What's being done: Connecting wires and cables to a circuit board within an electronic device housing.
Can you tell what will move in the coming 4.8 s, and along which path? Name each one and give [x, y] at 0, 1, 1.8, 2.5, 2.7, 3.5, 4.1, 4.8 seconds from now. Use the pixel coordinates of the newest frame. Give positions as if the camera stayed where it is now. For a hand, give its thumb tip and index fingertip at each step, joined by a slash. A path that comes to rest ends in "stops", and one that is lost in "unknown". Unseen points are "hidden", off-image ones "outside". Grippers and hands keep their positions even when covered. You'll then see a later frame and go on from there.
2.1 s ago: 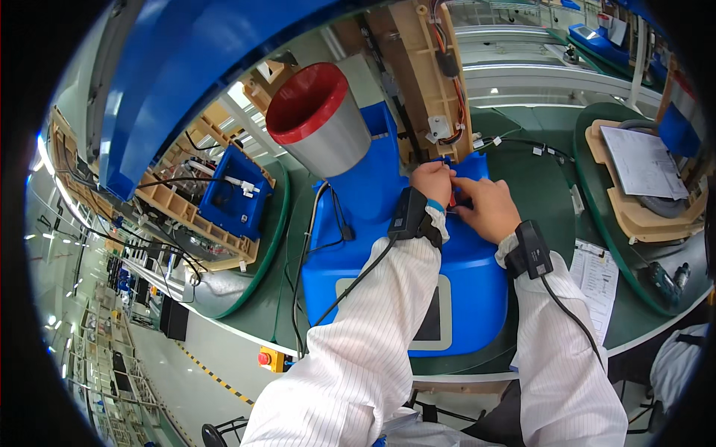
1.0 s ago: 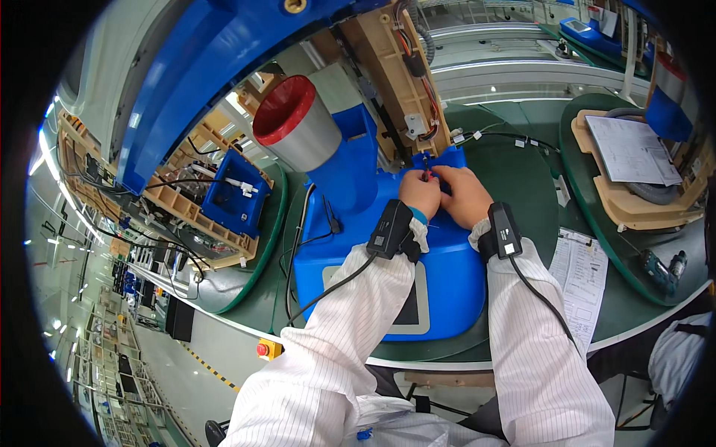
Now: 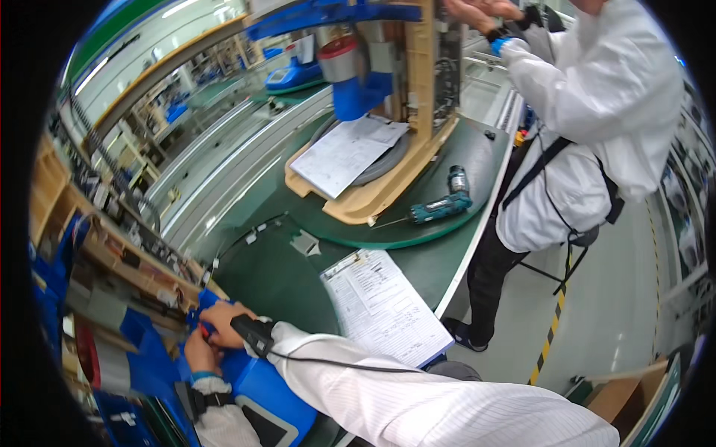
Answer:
small red-handled screwdriver: [205, 331] [218, 316] [207, 318] [206, 325] [207, 322] hidden hidden hidden
left hand: [196, 326]/[203, 331] [222, 322]/[216, 313] [213, 317]/[220, 319] [214, 322]/[212, 323] [215, 321]/[216, 323] [222, 318]/[219, 315] [205, 317]/[207, 316] [206, 317]/[205, 315]
right hand: [212, 342]/[200, 322] [221, 334]/[213, 311] [197, 253]/[201, 271] [200, 255]/[203, 269] [203, 256]/[205, 269] [244, 266]/[244, 268] [342, 387]/[338, 383] [342, 390]/[342, 387]

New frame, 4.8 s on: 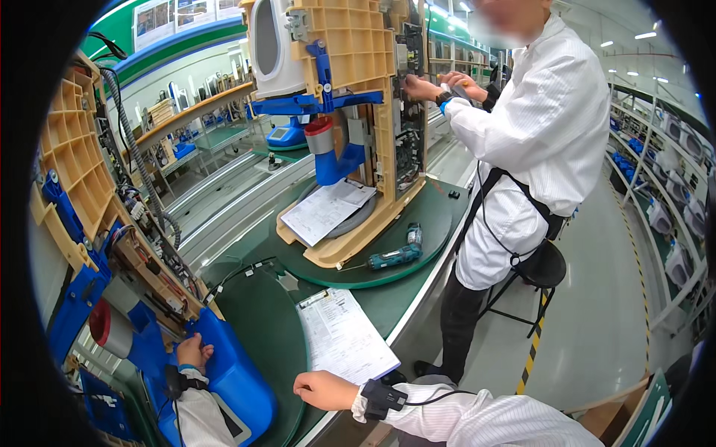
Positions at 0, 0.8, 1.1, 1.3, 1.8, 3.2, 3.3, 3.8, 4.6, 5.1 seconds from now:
left hand: [199, 333]/[197, 333] [201, 333]/[196, 330] [202, 332]/[196, 329] [202, 335]/[198, 331] [207, 333]/[198, 328] [202, 332]/[205, 343] [203, 331]/[206, 343] stops

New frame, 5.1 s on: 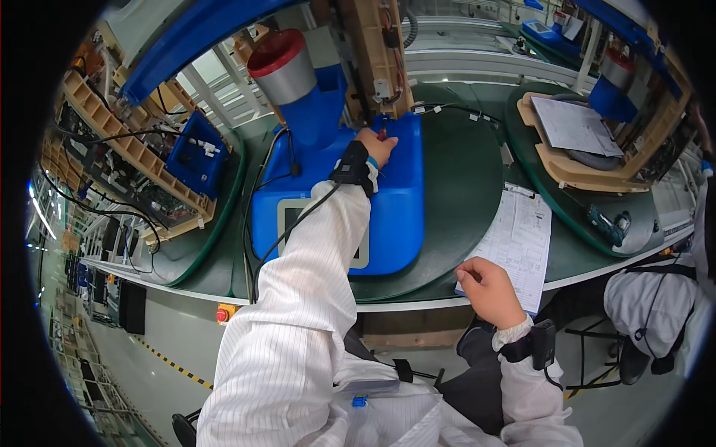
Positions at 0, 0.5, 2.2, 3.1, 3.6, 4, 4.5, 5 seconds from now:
left hand: [394, 137]/[383, 147] [401, 131]/[392, 149] [375, 132]/[371, 142] [382, 136]/[375, 145] [379, 135]/[372, 142] [372, 128]/[372, 141] stops

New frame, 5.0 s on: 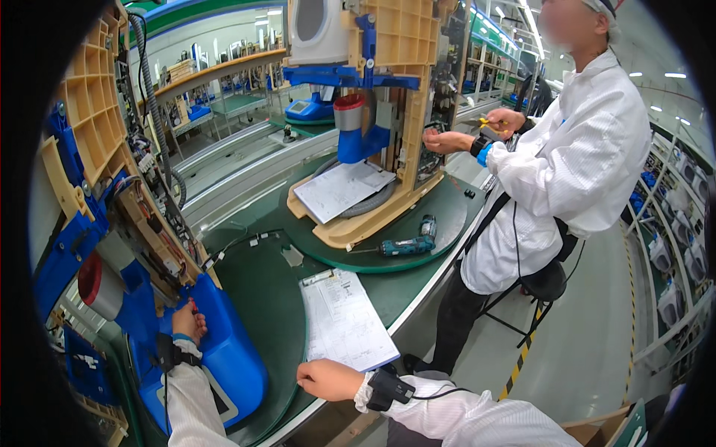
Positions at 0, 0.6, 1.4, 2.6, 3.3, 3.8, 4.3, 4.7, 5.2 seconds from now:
left hand: [187, 300]/[195, 307] [187, 300]/[195, 307] [193, 298]/[196, 307] [193, 301]/[194, 308] [207, 291]/[204, 300] [202, 294]/[205, 305] [199, 293]/[205, 312] [194, 294]/[201, 304] [202, 290]/[207, 301]

